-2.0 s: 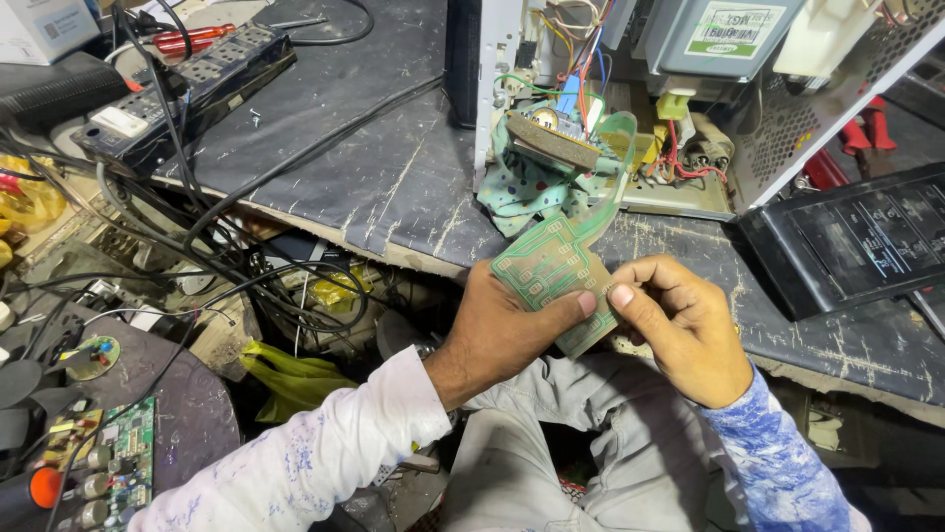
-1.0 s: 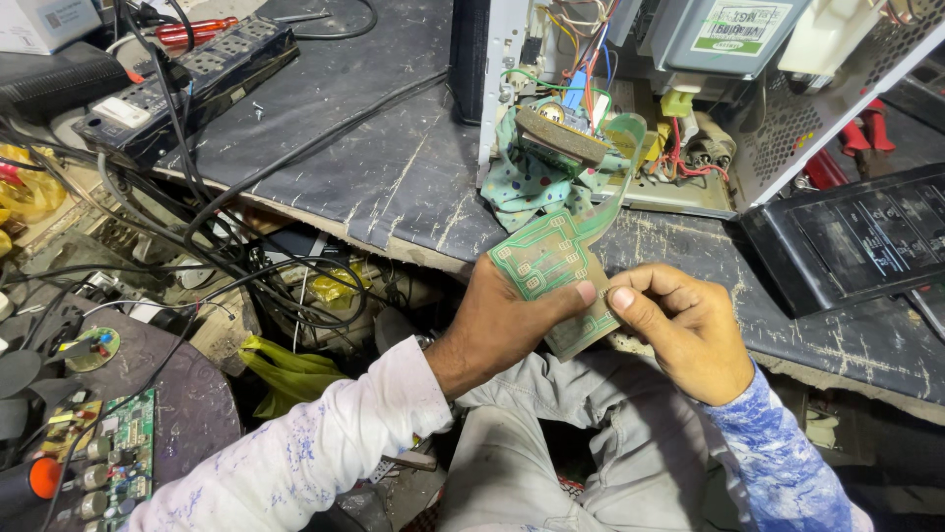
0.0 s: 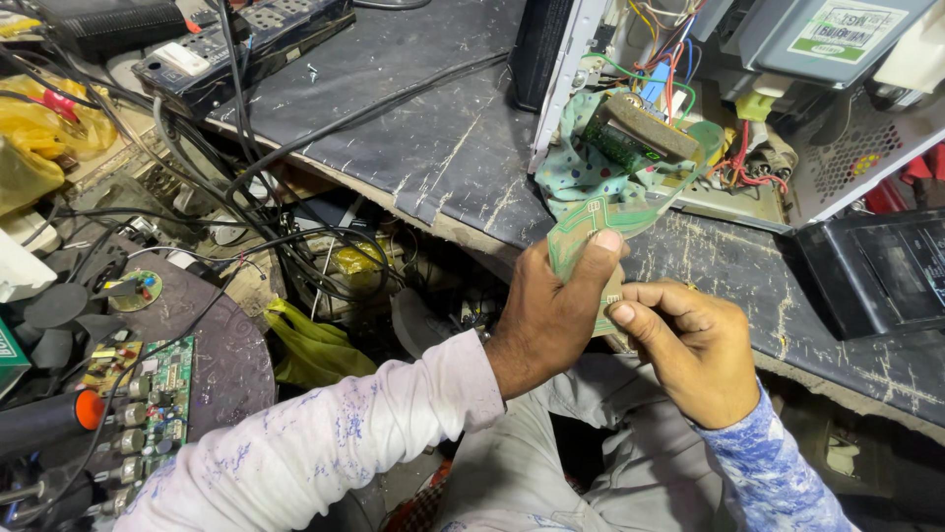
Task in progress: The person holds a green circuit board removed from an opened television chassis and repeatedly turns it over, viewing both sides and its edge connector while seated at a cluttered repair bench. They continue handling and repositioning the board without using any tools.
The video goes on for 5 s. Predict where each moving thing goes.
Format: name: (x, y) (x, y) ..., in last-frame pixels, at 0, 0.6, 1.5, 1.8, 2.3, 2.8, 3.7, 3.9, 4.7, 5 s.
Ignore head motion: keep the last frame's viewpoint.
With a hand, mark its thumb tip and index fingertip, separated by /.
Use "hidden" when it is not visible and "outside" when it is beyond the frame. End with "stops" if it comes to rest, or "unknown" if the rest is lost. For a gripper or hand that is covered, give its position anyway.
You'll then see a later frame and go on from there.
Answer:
green flexible keypad circuit board: (588, 263) (564, 268) (596, 264) (607, 272) (604, 285) (622, 274) (639, 245) (633, 241) stops
left hand: (609, 236)/(622, 257) (562, 228)/(590, 245) (594, 239)/(622, 256) (609, 248)/(635, 263) (593, 238)/(624, 272) (617, 287)/(556, 272) (627, 304)/(627, 297) (626, 311)/(634, 299) (639, 266)/(588, 275) (637, 289)/(630, 266)
right hand: (622, 309)/(614, 303) (620, 349)/(616, 301) (651, 322)/(649, 272) (668, 303)/(647, 283) (642, 322)/(639, 284) (651, 319)/(641, 307) (648, 320)/(658, 273) (645, 315)/(655, 270) (685, 281)/(664, 266) (687, 281)/(666, 258)

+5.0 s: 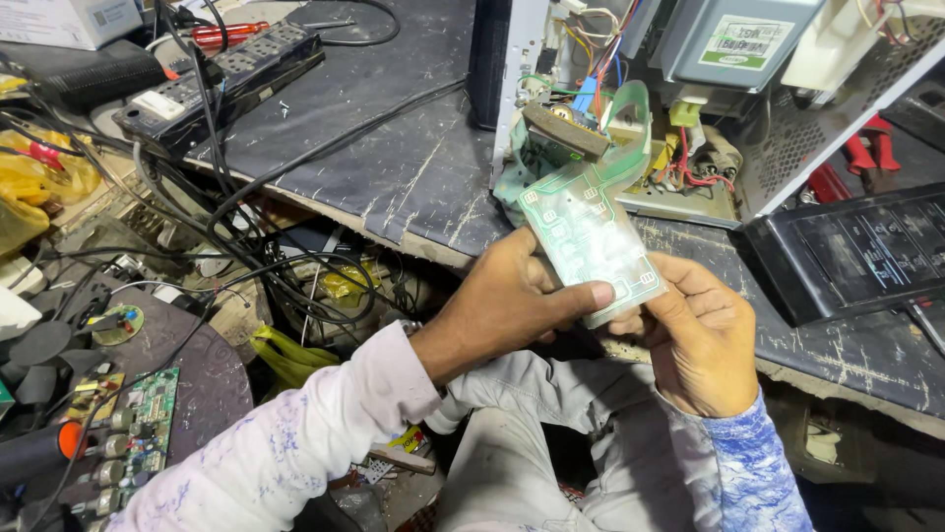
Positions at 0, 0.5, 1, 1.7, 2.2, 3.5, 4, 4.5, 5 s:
green flexible keypad circuit board: (592, 247) (571, 233) (562, 231) (565, 231) (566, 224) (574, 216) stops
left hand: (601, 291)/(595, 269) (586, 285)/(584, 254) (575, 282)/(576, 254) (573, 280)/(563, 255) (587, 284)/(587, 261) (582, 281)/(595, 287) (585, 281)/(592, 276) (566, 270)/(566, 274) (567, 266)/(566, 259)
right hand: (652, 281)/(633, 259) (616, 289)/(608, 268) (613, 285)/(598, 278) (611, 280)/(595, 278) (616, 272)/(600, 274) (616, 265)/(603, 263) stops

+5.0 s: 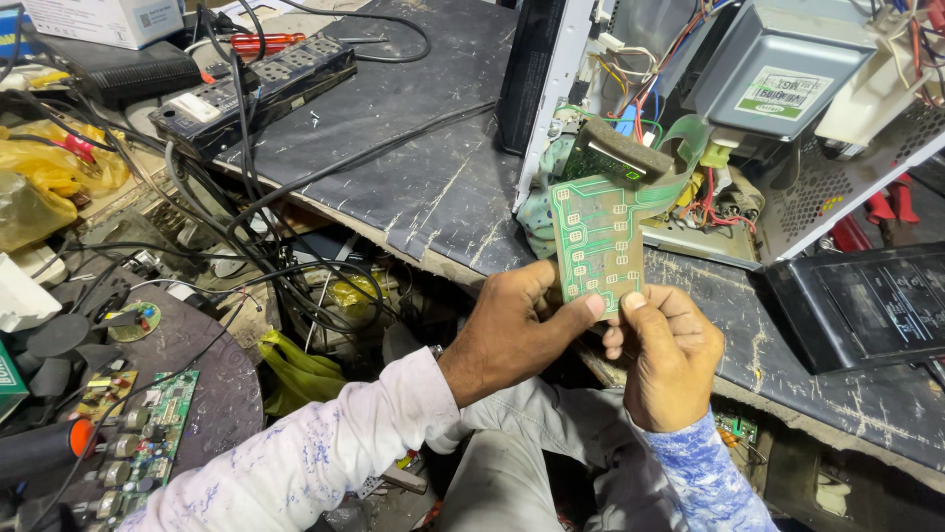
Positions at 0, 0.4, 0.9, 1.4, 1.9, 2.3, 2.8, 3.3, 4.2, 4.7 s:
green flexible keypad circuit board: (598, 247) (588, 255) (591, 256) (590, 257) (585, 256) (589, 264) stops
left hand: (592, 303)/(590, 294) (585, 291)/(593, 282) (587, 292)/(591, 282) (588, 292)/(585, 284) (584, 271)/(582, 278) (585, 279)/(581, 287) (583, 261)/(577, 261) (589, 283)/(591, 272) (583, 281)/(581, 276) (582, 282)/(583, 276)
right hand: (638, 297)/(624, 297) (629, 303)/(618, 304) (642, 290)/(628, 276) (624, 266)/(607, 260) (620, 268)/(604, 261) (620, 258)/(602, 249) (622, 255)/(607, 246) (628, 257)/(611, 249) (654, 293)/(624, 277) (637, 303)/(624, 302)

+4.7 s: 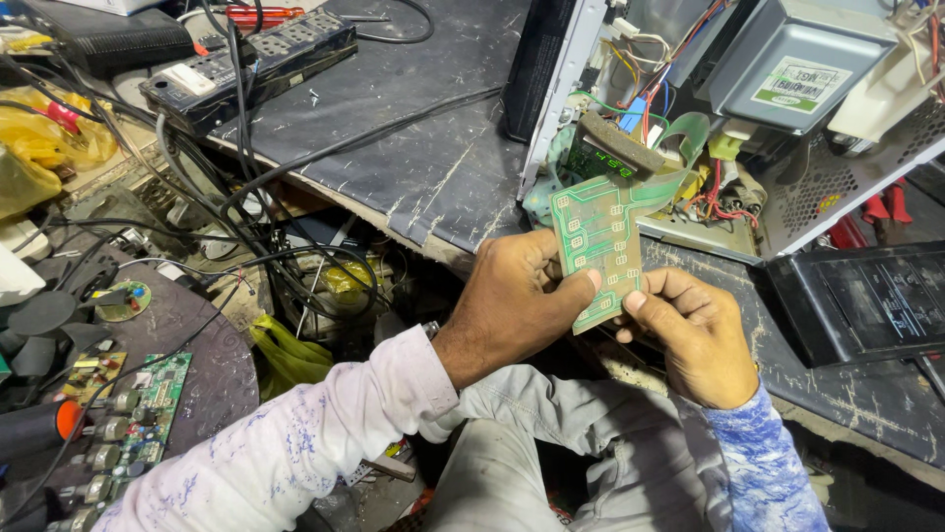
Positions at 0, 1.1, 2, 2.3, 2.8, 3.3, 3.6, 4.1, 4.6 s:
green flexible keypad circuit board: (598, 251) (588, 248) (487, 258) (482, 268) (469, 273) (478, 282) (492, 275) (503, 266) (557, 270)
left hand: (590, 275)/(589, 269) (593, 309)/(601, 317) (504, 318)/(503, 300) (503, 317)/(501, 295) (493, 324)/(493, 298) (503, 333)/(503, 302) (506, 341)/(504, 308) (522, 331)/(523, 306) (569, 324)/(579, 314)
right hand: (639, 297)/(625, 296) (621, 306)/(608, 300) (560, 318)/(559, 310) (563, 327)/(562, 318) (542, 335)/(540, 328) (565, 336)/(562, 324) (577, 330)/(570, 316) (578, 327)/(572, 320) (598, 331)/(588, 313)

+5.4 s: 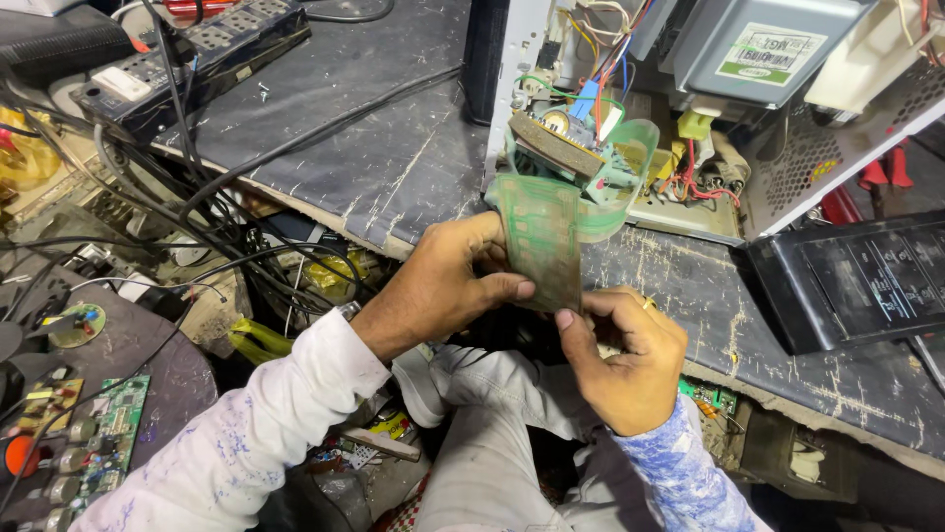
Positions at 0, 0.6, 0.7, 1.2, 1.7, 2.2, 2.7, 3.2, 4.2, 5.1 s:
green flexible keypad circuit board: (540, 244) (545, 239) (562, 237) (595, 226) (517, 240) (466, 246) (493, 246) (576, 234) (591, 227) (585, 232)
left hand: (525, 289)/(531, 260) (513, 270)/(514, 258) (519, 264)/(523, 245) (546, 273)/(538, 251) (515, 301)/(525, 270) (464, 299)/(475, 263) (500, 303)/(511, 265) (551, 292)/(559, 260) (559, 294)/(548, 228) (562, 301)/(556, 233)
right hand: (566, 312)/(580, 304) (577, 301)/(593, 291) (579, 291)/(590, 289) (602, 282)/(606, 285) (559, 302)/(577, 307) (541, 308)/(554, 317) (555, 306)/(564, 308) (589, 293)/(591, 293) (599, 289)/(594, 285) (604, 293)/(602, 286)

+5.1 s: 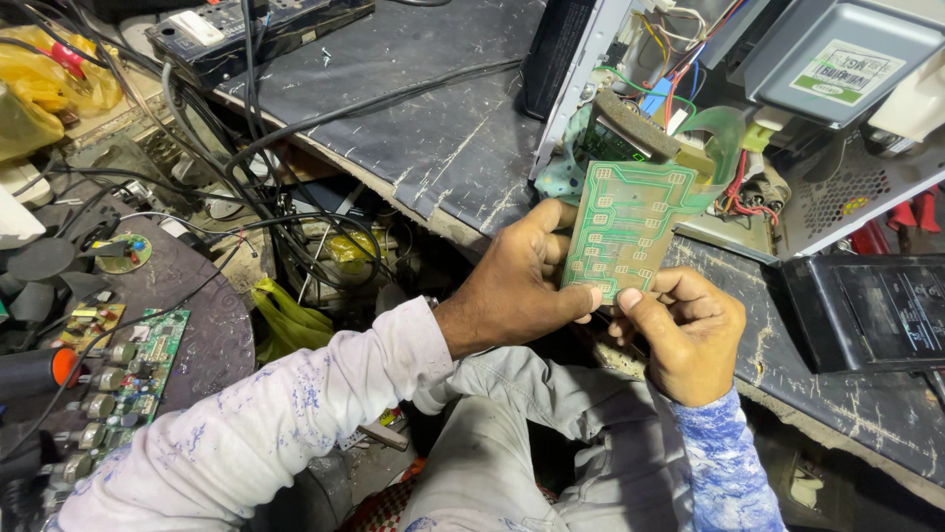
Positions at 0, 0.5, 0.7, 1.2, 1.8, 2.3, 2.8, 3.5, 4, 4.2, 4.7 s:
green flexible keypad circuit board: (623, 232) (625, 232) (625, 232) (626, 230) (617, 231) (614, 226) (620, 242) (633, 235) (629, 231) (624, 229) (603, 239)
left hand: (596, 295)/(596, 229) (599, 291)/(597, 231) (600, 292)/(595, 233) (601, 292)/(596, 230) (601, 288)/(610, 241) (599, 274)/(601, 242) (608, 309)/(604, 230) (614, 310)/(605, 215) (602, 287)/(603, 232) (602, 285)/(601, 231) (590, 308)/(608, 218)
right hand: (632, 295)/(630, 288) (638, 293)/(636, 289) (639, 299)/(633, 289) (644, 296)/(634, 291) (634, 294)/(620, 294) (655, 298)/(627, 288) (635, 306)/(616, 302) (635, 301)/(636, 294) (632, 298)/(640, 285) (638, 304)/(632, 288) (613, 301)/(610, 295)

